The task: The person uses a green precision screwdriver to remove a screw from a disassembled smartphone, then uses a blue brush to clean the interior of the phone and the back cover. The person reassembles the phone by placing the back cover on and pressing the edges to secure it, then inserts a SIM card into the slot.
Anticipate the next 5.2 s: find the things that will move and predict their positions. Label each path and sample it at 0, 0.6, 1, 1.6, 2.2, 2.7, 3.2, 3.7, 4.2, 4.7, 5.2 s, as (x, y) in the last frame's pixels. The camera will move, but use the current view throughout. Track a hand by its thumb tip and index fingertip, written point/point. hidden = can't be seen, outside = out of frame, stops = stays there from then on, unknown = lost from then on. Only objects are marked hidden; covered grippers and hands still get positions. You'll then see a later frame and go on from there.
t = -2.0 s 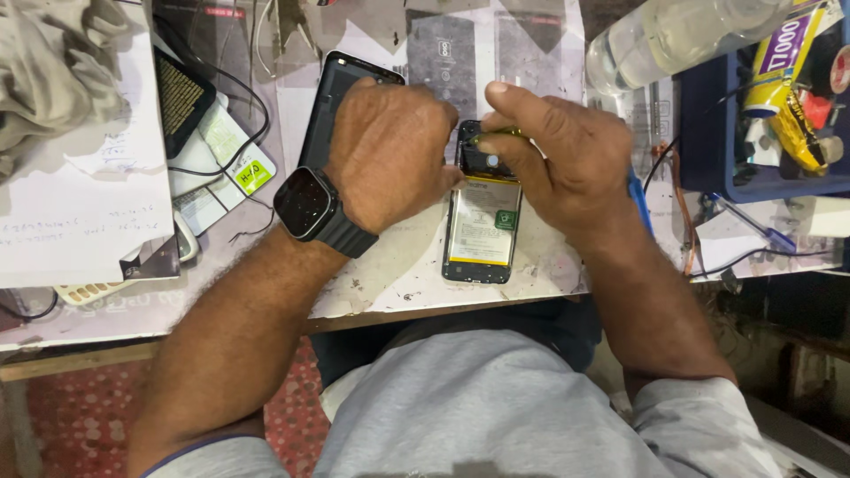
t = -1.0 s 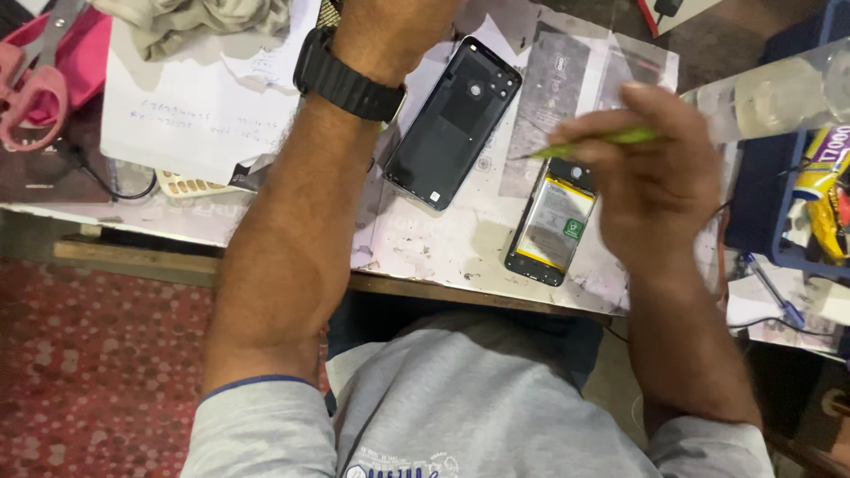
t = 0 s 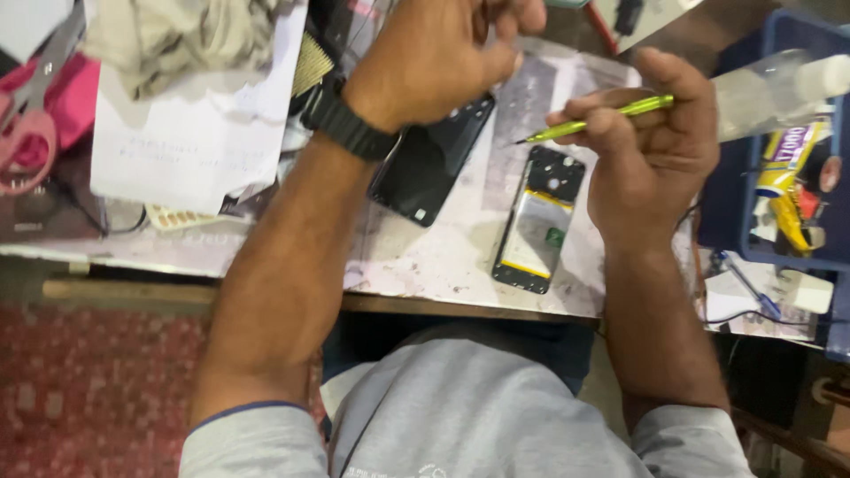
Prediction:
green precision screwdriver: (598, 119) (615, 99) (610, 99) (649, 108) (655, 111) (656, 113) (660, 119) stops
left hand: (511, 49)/(527, 19) (578, 137)/(591, 97) (577, 123)/(584, 99) (565, 113)/(563, 105) (558, 115)/(555, 108) (558, 112)/(555, 110) (554, 113)/(547, 111) (560, 117)/(552, 112) (563, 108)/(552, 109) (562, 113)/(556, 110) (566, 119)/(556, 114)
right hand: (595, 109)/(641, 54) (654, 85)/(651, 59) (645, 88)/(640, 64) (690, 101)/(722, 65) (684, 108)/(724, 75) (679, 107)/(721, 77) (665, 113)/(728, 87) (658, 116)/(717, 91) (666, 122)/(729, 96) stops

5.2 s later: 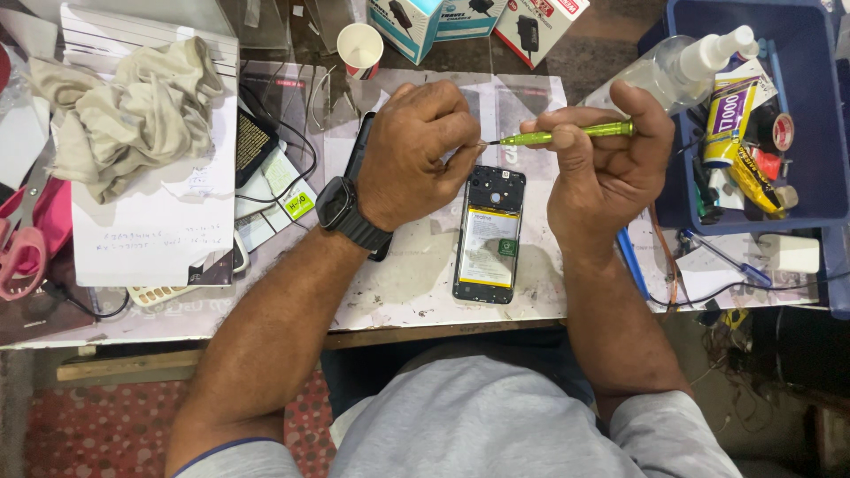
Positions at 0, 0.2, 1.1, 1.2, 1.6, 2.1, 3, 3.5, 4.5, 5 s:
green precision screwdriver: (562, 134) (563, 133) (562, 133) (562, 133) (562, 133) (563, 134) (548, 134) (567, 177) (522, 192) (563, 193)
left hand: (479, 145)/(466, 144) (478, 144)/(465, 146) (479, 145)/(469, 147) (478, 145)/(468, 146) (478, 146)/(468, 148) (480, 146)/(468, 149) (467, 154)/(451, 147) (453, 164)/(442, 138) (423, 112)/(418, 115) (417, 115)/(414, 116)
right hand: (566, 130)/(613, 97) (567, 129)/(613, 96) (566, 129)/(614, 88) (567, 128)/(615, 87) (566, 128)/(616, 87) (565, 132)/(611, 96) (548, 130)/(593, 98) (571, 171)/(618, 138) (513, 196)/(535, 162) (564, 199)/(604, 163)

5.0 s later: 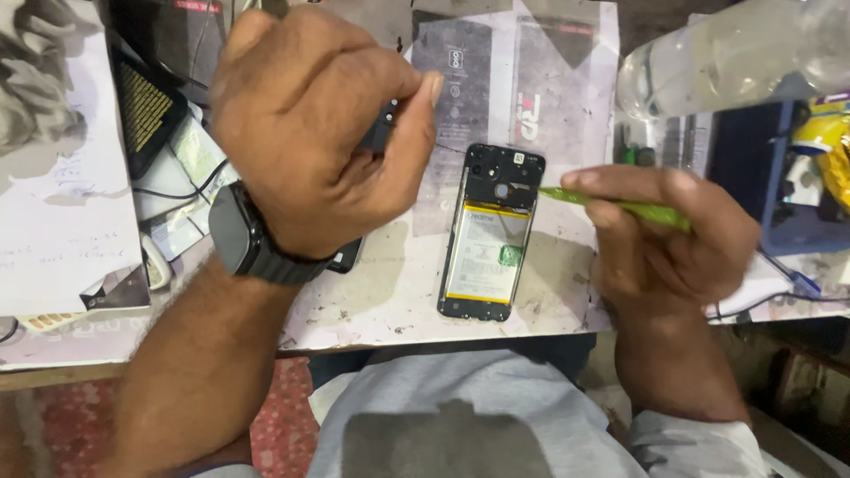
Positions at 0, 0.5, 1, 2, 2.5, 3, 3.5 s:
green precision screwdriver: (611, 204) (616, 243) (646, 230) (666, 215) (666, 233) (675, 214) (676, 201)
left hand: (406, 83)/(400, 90) (387, 102)/(388, 83) (409, 97)/(392, 91) (408, 98)/(391, 92) (413, 97)/(397, 91) stops
right hand: (609, 209)/(686, 178) (672, 256)/(619, 222) (668, 256)/(680, 189) (643, 237)/(761, 175) (658, 266)/(746, 203) (655, 239)/(774, 167) (644, 225)/(773, 144)

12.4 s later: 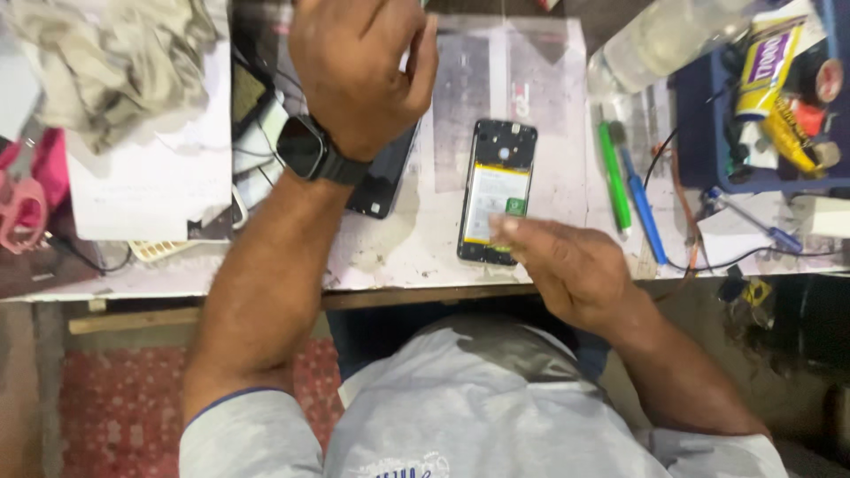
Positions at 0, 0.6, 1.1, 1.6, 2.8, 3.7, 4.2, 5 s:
green precision screwdriver: (502, 246) (502, 247) (504, 247) (549, 200) (595, 212) (607, 234) stops
left hand: (421, 20)/(411, 34) (488, 132)/(471, 119) unknown
right hand: (513, 250)/(511, 223) (510, 252)/(506, 224) (521, 245)/(524, 224) (531, 204)/(539, 180) (581, 205)/(607, 163) (565, 206)/(568, 178) (526, 161)/(525, 116) (518, 149)/(519, 121)

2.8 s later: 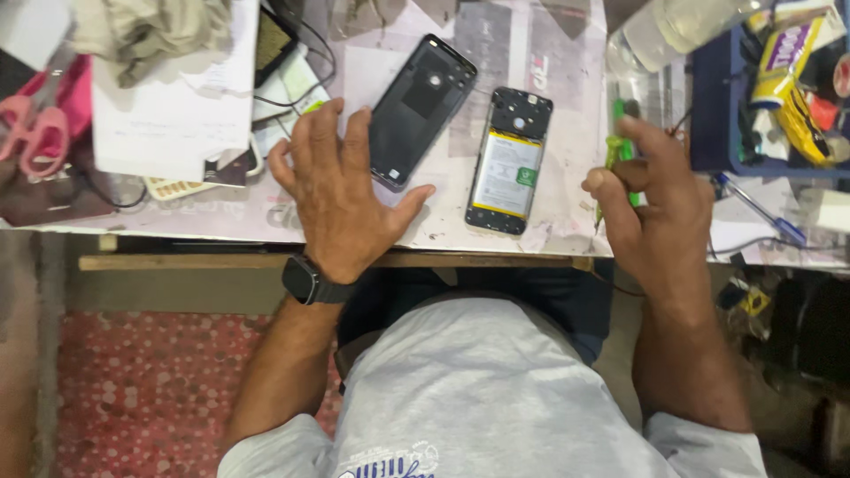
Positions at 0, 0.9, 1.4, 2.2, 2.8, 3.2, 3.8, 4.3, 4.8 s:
green precision screwdriver: (607, 179) (617, 203) stops
left hand: (427, 187)/(363, 111) (491, 247)/(482, 214) (488, 232)/(484, 216) (488, 233)/(484, 217) (490, 233)/(486, 215) (496, 209)/(469, 232) (494, 205)/(472, 228) (486, 204)/(469, 229) (483, 198)/(470, 220)
right hand: (594, 173)/(624, 129) (577, 176)/(583, 147) (541, 132)/(544, 85) (535, 121)/(537, 94) (538, 136)/(549, 101) (538, 146)/(552, 130) (519, 162)/(545, 155) (544, 149)/(560, 158) (523, 177)/(540, 172)

